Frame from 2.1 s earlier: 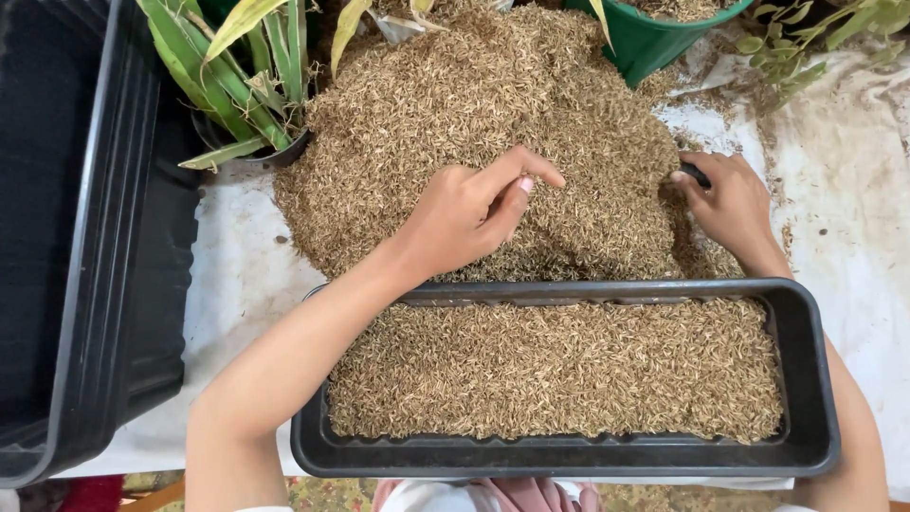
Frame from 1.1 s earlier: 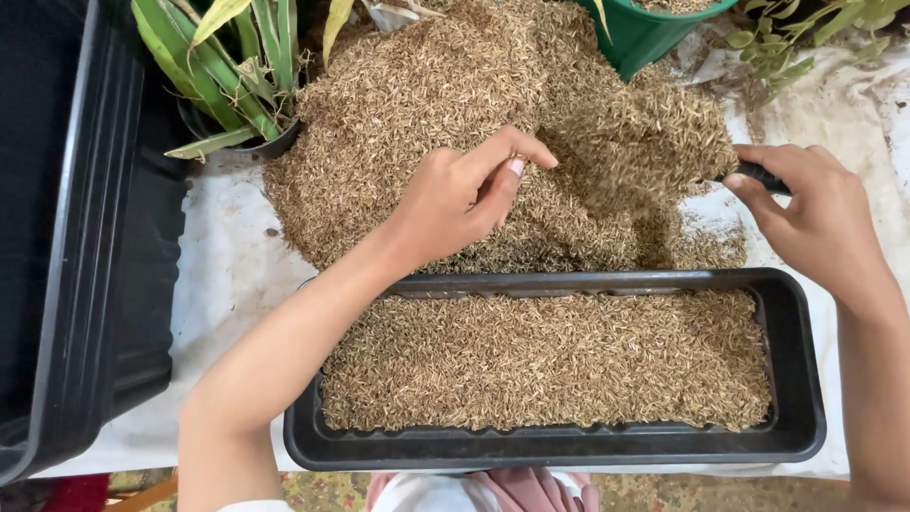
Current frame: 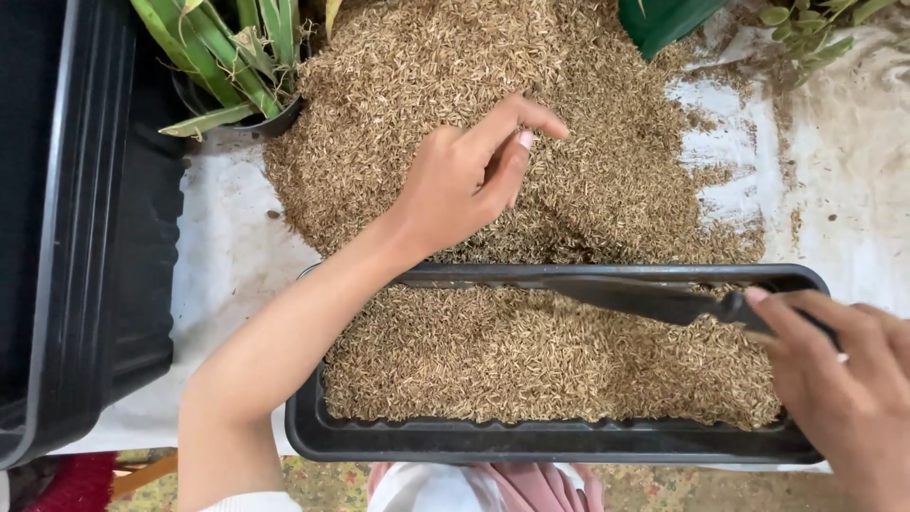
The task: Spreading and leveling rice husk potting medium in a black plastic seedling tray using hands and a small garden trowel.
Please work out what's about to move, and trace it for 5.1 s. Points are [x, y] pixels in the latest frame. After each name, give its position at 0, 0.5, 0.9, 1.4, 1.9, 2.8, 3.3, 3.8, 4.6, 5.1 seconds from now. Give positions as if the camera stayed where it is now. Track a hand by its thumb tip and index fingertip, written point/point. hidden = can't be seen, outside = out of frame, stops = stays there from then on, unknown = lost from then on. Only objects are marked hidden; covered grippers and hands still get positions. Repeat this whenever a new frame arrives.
small black garden trowel: [697, 304] [778, 145] [658, 137] [659, 137] [696, 128] [805, 233] [808, 325] [770, 266] [719, 188] [751, 163]
right hand: [785, 331]/[771, 295] [824, 177]/[836, 162] [657, 145]/[662, 124] [656, 145]/[658, 128] [705, 140]/[704, 118] [817, 252]/[818, 217] [861, 355]/[855, 316] unknown

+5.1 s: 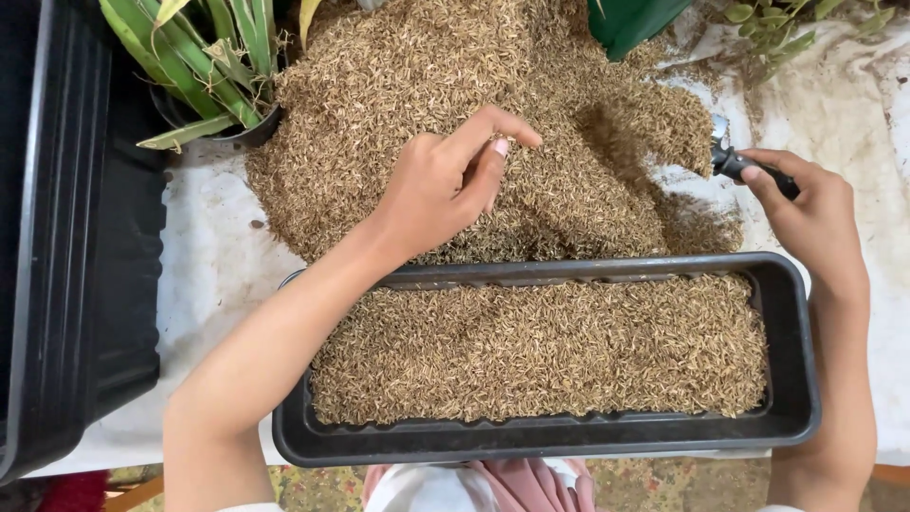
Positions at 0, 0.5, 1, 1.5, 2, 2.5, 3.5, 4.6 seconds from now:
small black garden trowel: [722, 158] [740, 163] [711, 130] [790, 214] [657, 190] [672, 184] [725, 162] [497, 325]
left hand: [502, 152]/[533, 142] [500, 148]/[532, 139] [498, 150]/[531, 140] [497, 152]/[524, 141] [495, 151]/[522, 140] [499, 156]/[525, 145] [495, 150]/[524, 139] [476, 124]/[497, 110]
right hand: [749, 175]/[747, 153] [769, 183]/[768, 160] [770, 159]/[773, 136] [834, 235]/[841, 219] [649, 197]/[651, 179] [653, 191]/[666, 170] [713, 179]/[729, 148] [507, 339]/[496, 306]

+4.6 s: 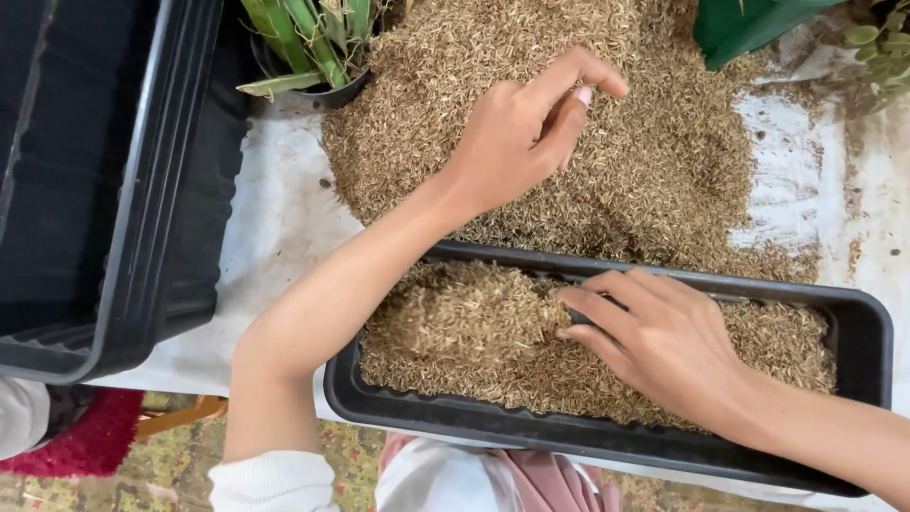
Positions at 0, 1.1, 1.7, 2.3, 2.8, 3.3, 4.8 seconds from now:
small black garden trowel: [566, 311] hidden [736, 157] [799, 153] [828, 241] [765, 324] [734, 198]
left hand: [587, 103]/[619, 89] [592, 119]/[625, 111] [589, 121]/[628, 109] [595, 121]/[631, 115] [596, 124]/[632, 114] [597, 128]/[637, 118] [595, 134]/[633, 122]

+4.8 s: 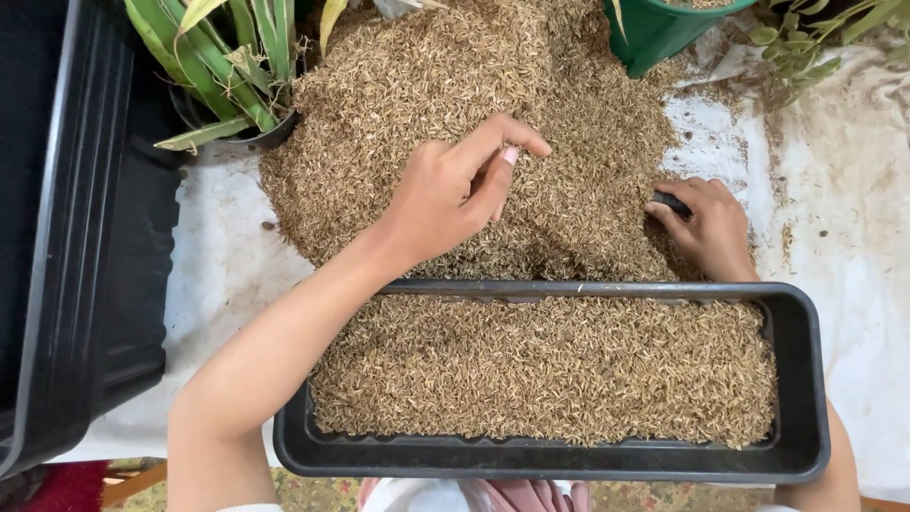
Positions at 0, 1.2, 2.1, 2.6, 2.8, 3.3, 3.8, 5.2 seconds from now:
small black garden trowel: [664, 201] [768, 199] [805, 338] [784, 326] [826, 252] [679, 222] stops
left hand: [512, 161]/[541, 149] [512, 155]/[548, 150] [510, 159]/[543, 150] [510, 160]/[545, 152] [507, 160]/[542, 153] [501, 151]/[531, 143] [497, 140]/[522, 126] [504, 132]/[523, 121]
right hand: [651, 207]/[658, 189] [763, 220]/[776, 187] [859, 361]/[883, 334] [837, 339]/[876, 310] [853, 291]/[886, 260] [761, 233]/[761, 203] [579, 373]/[487, 357] [366, 423]/[329, 352]

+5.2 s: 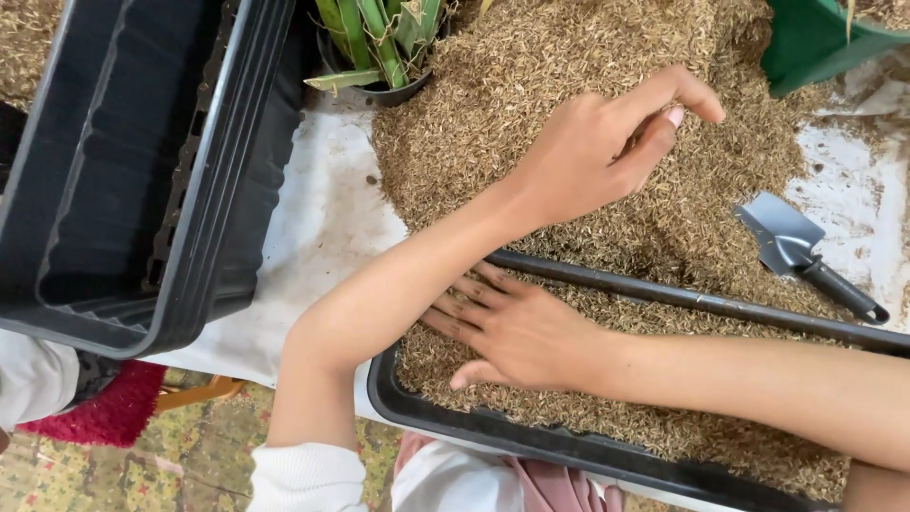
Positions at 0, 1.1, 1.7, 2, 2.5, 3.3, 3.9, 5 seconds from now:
left hand: [674, 124]/[713, 114] [678, 130]/[717, 122] [673, 136]/[713, 128] [673, 138]/[712, 132] [669, 147]/[712, 139] [666, 153]/[712, 148] [668, 154]/[717, 150] [660, 151]/[713, 153]
right hand: [455, 389]/[426, 312] [472, 442]/[429, 367] [539, 434]/[500, 351] [548, 441]/[502, 364] [638, 441]/[613, 344] [639, 508]/[583, 422] [770, 486]/[770, 395] [756, 480]/[770, 382]

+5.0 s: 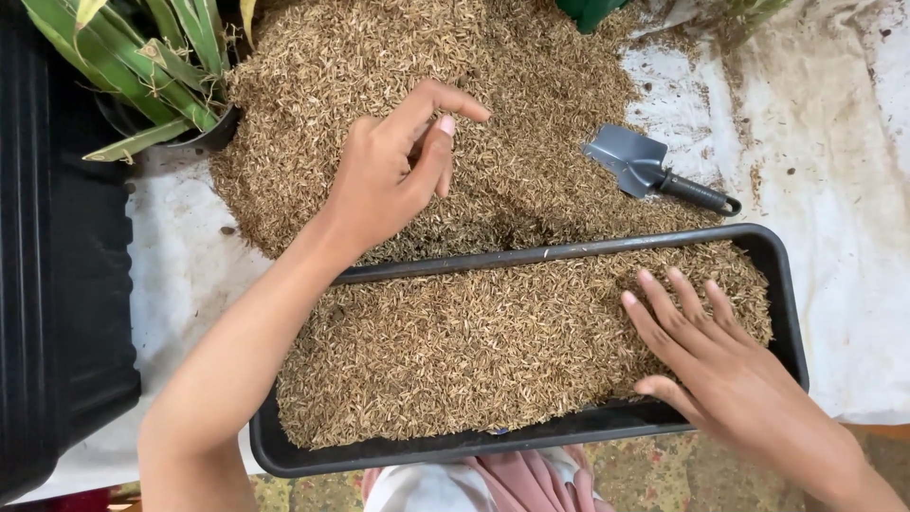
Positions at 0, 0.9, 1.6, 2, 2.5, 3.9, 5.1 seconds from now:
right hand: [635, 397]/[621, 303] [560, 426]/[521, 346] [504, 417]/[463, 348] [526, 413]/[487, 341] [575, 408]/[529, 349] [693, 369]/[711, 285] [725, 461]/[694, 385]

